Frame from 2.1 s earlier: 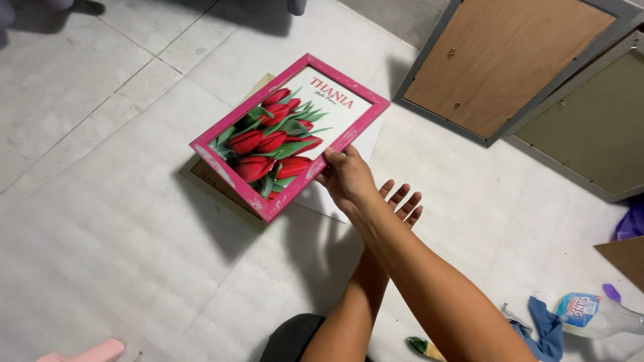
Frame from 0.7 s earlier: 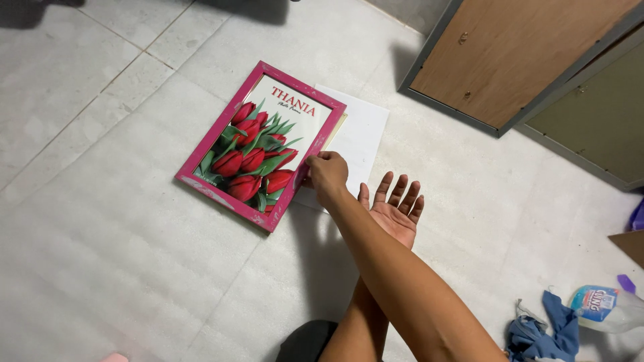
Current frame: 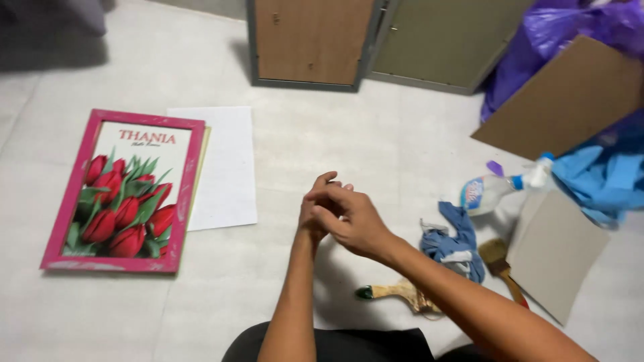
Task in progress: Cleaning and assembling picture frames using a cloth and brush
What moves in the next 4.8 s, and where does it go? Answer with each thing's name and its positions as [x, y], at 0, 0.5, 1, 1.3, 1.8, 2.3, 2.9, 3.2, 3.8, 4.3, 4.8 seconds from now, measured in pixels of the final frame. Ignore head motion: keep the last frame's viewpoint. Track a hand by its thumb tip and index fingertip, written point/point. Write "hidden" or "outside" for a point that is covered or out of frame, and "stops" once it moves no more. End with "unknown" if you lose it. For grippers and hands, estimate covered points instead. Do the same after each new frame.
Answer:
gray picture frame with plywood backing: [310, 35] [310, 35] [310, 35] [310, 35] outside [320, 12] [382, 136] [478, 296] [362, 227] [358, 202] [366, 201]
left hand: [353, 190]/[336, 174] [359, 232]/[332, 193] [354, 151]/[349, 120] [370, 119]/[370, 85] outside outside [367, 160]/[362, 164] [397, 321]/[404, 321] [306, 211]/[292, 216] [310, 186]/[290, 175] [328, 221]/[304, 188]
right hand: [316, 209]/[308, 196] [458, 209]/[453, 196] [432, 223]/[433, 207] [401, 232]/[408, 205] [380, 124]/[382, 85] [397, 28]/[395, 41] [423, 159]/[399, 170] [472, 257]/[455, 241] [431, 240]/[424, 223] [414, 236]/[414, 221] [425, 233]/[428, 215]

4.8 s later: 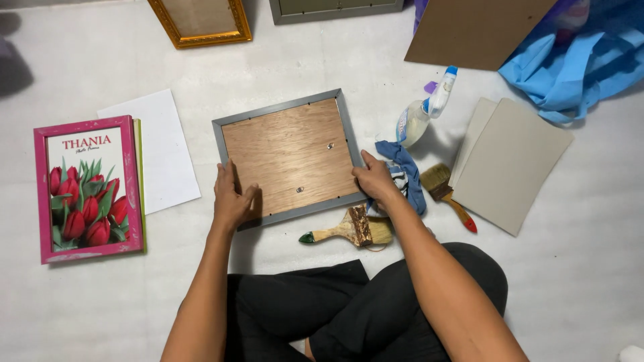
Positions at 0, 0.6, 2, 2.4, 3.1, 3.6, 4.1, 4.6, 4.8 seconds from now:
left hand: [256, 185]/[230, 160] [270, 228]/[241, 192] [266, 228]/[236, 193] [271, 223]/[232, 189] [244, 166]/[207, 153] [250, 166]/[211, 154] [253, 167]/[215, 152] [253, 169]/[216, 154] [256, 173]/[218, 155]
right hand: [353, 174]/[359, 155] [364, 187]/[360, 170] [481, 349]/[494, 313] [511, 236]/[515, 220] [324, 179]/[328, 161] [328, 179]/[338, 149] [330, 185]/[338, 153] [331, 186]/[336, 148] [358, 173]/[361, 164]

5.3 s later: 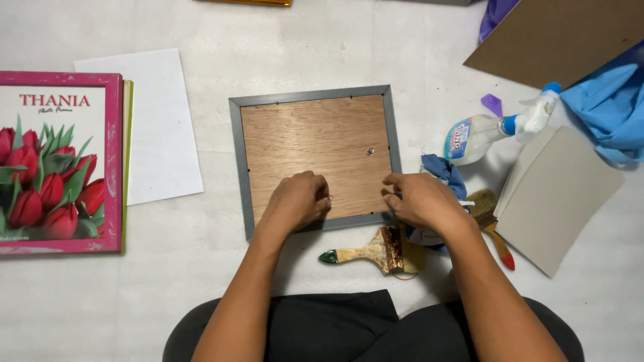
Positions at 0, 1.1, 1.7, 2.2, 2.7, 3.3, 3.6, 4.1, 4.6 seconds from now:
left hand: [327, 206]/[321, 198] [326, 202]/[323, 195] [330, 202]/[325, 195] [330, 199]/[321, 196] [329, 205]/[329, 192] [324, 203]/[324, 193] [320, 209]/[321, 177] stops
right hand: [392, 197]/[388, 186] [379, 200]/[377, 184] [350, 196]/[345, 193] [362, 198]/[361, 190] [356, 192]/[346, 180] [329, 201]/[335, 202] stops

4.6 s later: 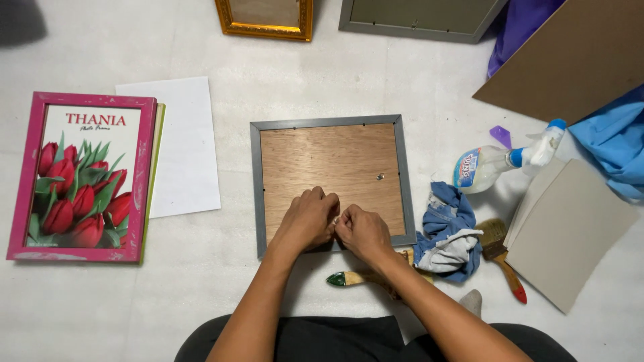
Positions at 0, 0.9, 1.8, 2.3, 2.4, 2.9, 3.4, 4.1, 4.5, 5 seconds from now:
left hand: [331, 227]/[335, 203] [336, 219]/[331, 210] [252, 157]/[267, 172] [253, 156]/[268, 169] [252, 157]/[267, 169] [261, 173]/[255, 167] [265, 189]/[253, 187] stops
right hand: [340, 223]/[347, 227] [344, 216]/[350, 221] [403, 191]/[400, 181] [399, 189]/[401, 181] [402, 192]/[400, 180] [405, 191]/[403, 180] [401, 191]/[407, 179] [397, 191]/[406, 175] [401, 187]/[413, 172] [400, 174]/[412, 175]

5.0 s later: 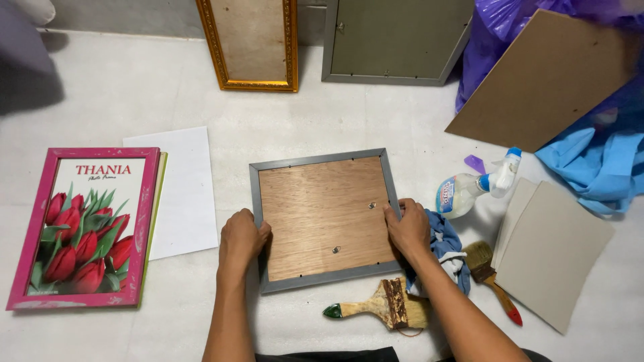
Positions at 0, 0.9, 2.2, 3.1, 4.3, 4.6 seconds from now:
left hand: [262, 226]/[253, 227] [264, 227]/[256, 228] [333, 255]/[329, 249] [332, 254]/[330, 246] [308, 222]/[296, 212] [273, 218]/[249, 218]
right hand: [386, 206]/[398, 206] [393, 207]/[403, 213] [356, 264]/[367, 268] [365, 257]/[359, 254] [394, 213]/[400, 202] [387, 213]/[401, 201]

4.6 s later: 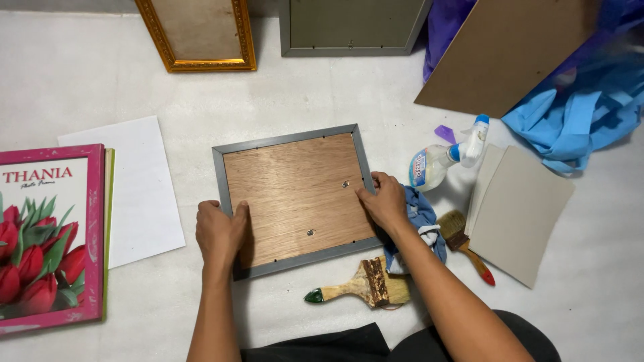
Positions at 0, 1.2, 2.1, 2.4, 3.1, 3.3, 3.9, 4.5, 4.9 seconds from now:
left hand: [244, 205]/[217, 207] [249, 193]/[232, 199] [244, 196]/[229, 200] [232, 200]/[218, 196] [233, 211]/[225, 206] [234, 213]/[228, 211] [237, 215]/[229, 212] [242, 224]/[225, 215] [280, 262]/[272, 239]
right hand: [360, 190]/[372, 177] [370, 189]/[379, 195] [370, 189]/[378, 194] [365, 191]/[371, 190] [365, 192]/[373, 177] [365, 192]/[373, 176] [366, 193]/[375, 176] [333, 233]/[338, 227] [326, 284]/[322, 279]

